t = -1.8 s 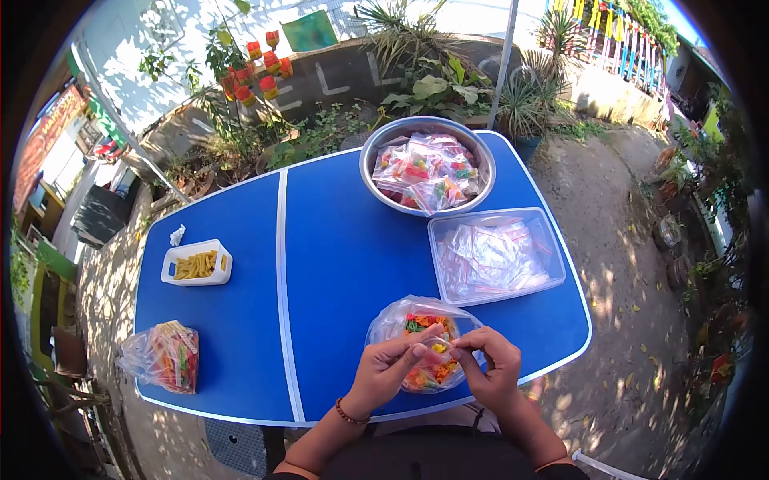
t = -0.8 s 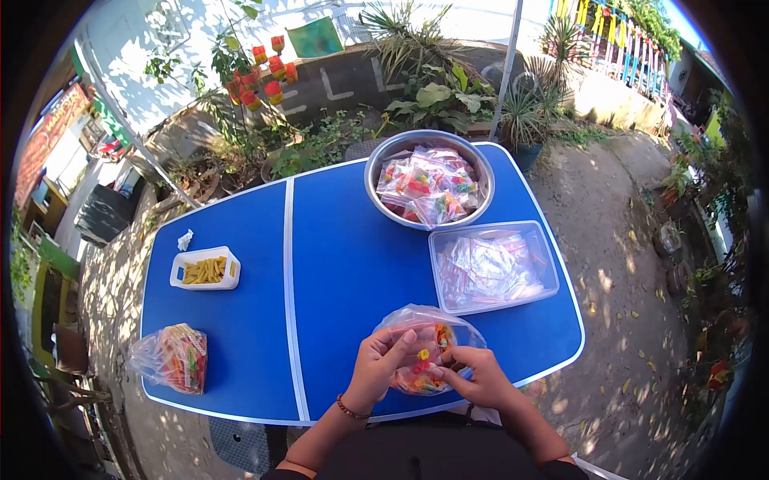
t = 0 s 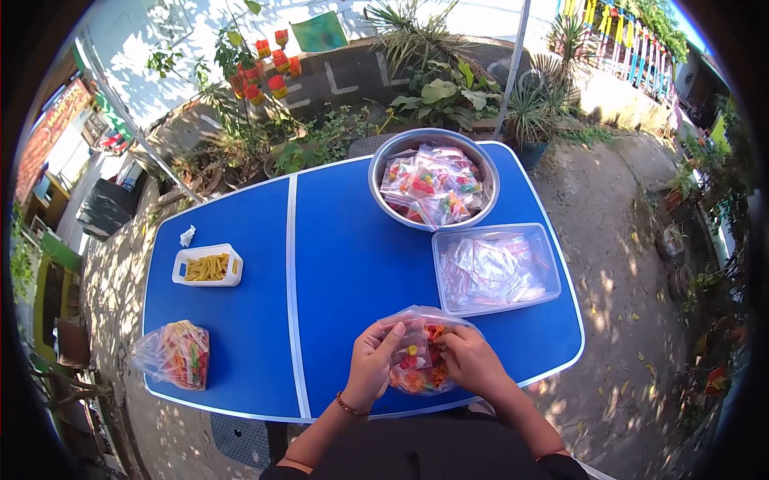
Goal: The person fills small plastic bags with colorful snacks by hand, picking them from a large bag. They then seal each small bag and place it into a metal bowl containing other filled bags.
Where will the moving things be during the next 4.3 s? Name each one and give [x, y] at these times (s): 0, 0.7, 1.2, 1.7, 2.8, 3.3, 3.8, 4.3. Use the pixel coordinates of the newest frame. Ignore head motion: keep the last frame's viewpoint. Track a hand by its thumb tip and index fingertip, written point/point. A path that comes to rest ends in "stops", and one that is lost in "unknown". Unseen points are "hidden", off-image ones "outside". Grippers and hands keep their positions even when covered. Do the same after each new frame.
small clear zip bag: [410, 344] [404, 349] [410, 347] [411, 348] [430, 356] [433, 353] [414, 344] [413, 343]
whitish snack piece: hidden hidden hidden hidden [445, 336] [430, 344] [415, 352] [414, 350]
left hand: [398, 325]/[411, 318] [393, 328]/[407, 320] [397, 326]/[411, 318] [401, 326]/[415, 320] [432, 356]/[432, 344] [429, 348]/[432, 341] [398, 323]/[409, 315] [403, 331]/[412, 316]
right hand: [445, 352]/[439, 343] [445, 359]/[443, 352] [443, 361]/[445, 355] [451, 353]/[447, 346] [449, 345]/[453, 334] [453, 346]/[447, 335] [436, 367]/[433, 352] [447, 354]/[439, 345]

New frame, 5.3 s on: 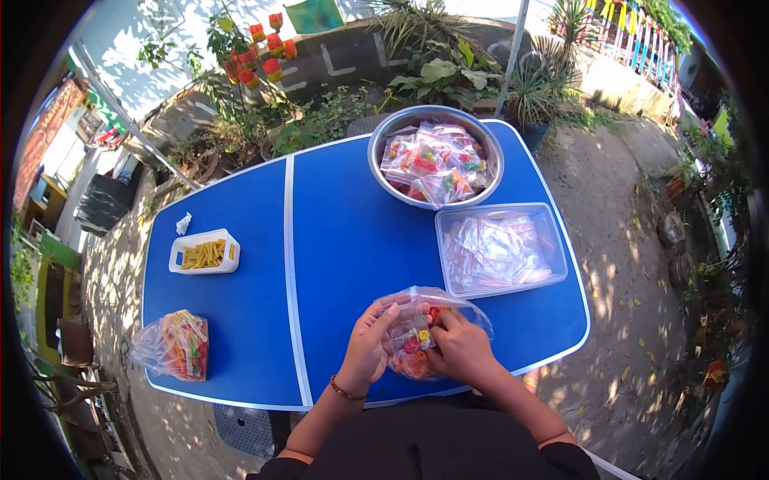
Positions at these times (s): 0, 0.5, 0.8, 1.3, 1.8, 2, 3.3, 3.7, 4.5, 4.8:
small clear zip bag: [410, 326] [409, 327] [413, 331] [428, 346] [419, 333] [417, 332] [422, 327] stops
left hand: [392, 306]/[408, 297] [388, 305]/[407, 297] [403, 309]/[414, 304] [435, 346]/[437, 328] [397, 308]/[418, 304] [397, 309]/[417, 302] [423, 343]/[424, 306] [414, 325]/[419, 306] stops
right hand: [431, 347]/[436, 335] [429, 348]/[433, 337] [448, 326]/[446, 321] [445, 340]/[445, 331] [440, 344]/[442, 339] [432, 354]/[436, 351] [442, 346]/[440, 343] [446, 345]/[443, 340] [445, 347]/[447, 339] [448, 342]/[450, 336]

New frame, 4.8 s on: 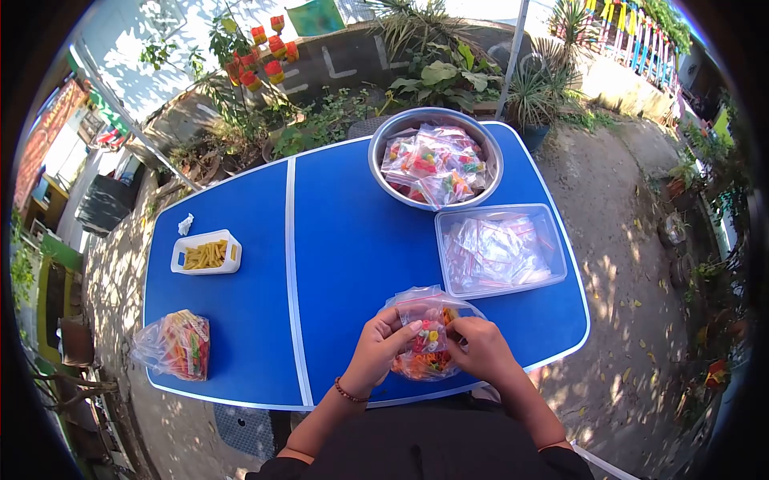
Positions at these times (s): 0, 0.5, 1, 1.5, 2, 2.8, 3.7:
small clear zip bag: [421, 320] [426, 335] [421, 340] [417, 336] stops
yellow snack piece: [433, 336] [431, 343] [430, 351] [426, 347] stops
red snack piece: hidden [458, 315] [461, 320] [449, 330] stops
right hand: [447, 342]/[450, 336] [467, 317]/[465, 311] [468, 321]/[467, 314] [453, 332]/[451, 326] [452, 335]/[451, 329] [455, 343]/[449, 338] [453, 333]/[447, 329]

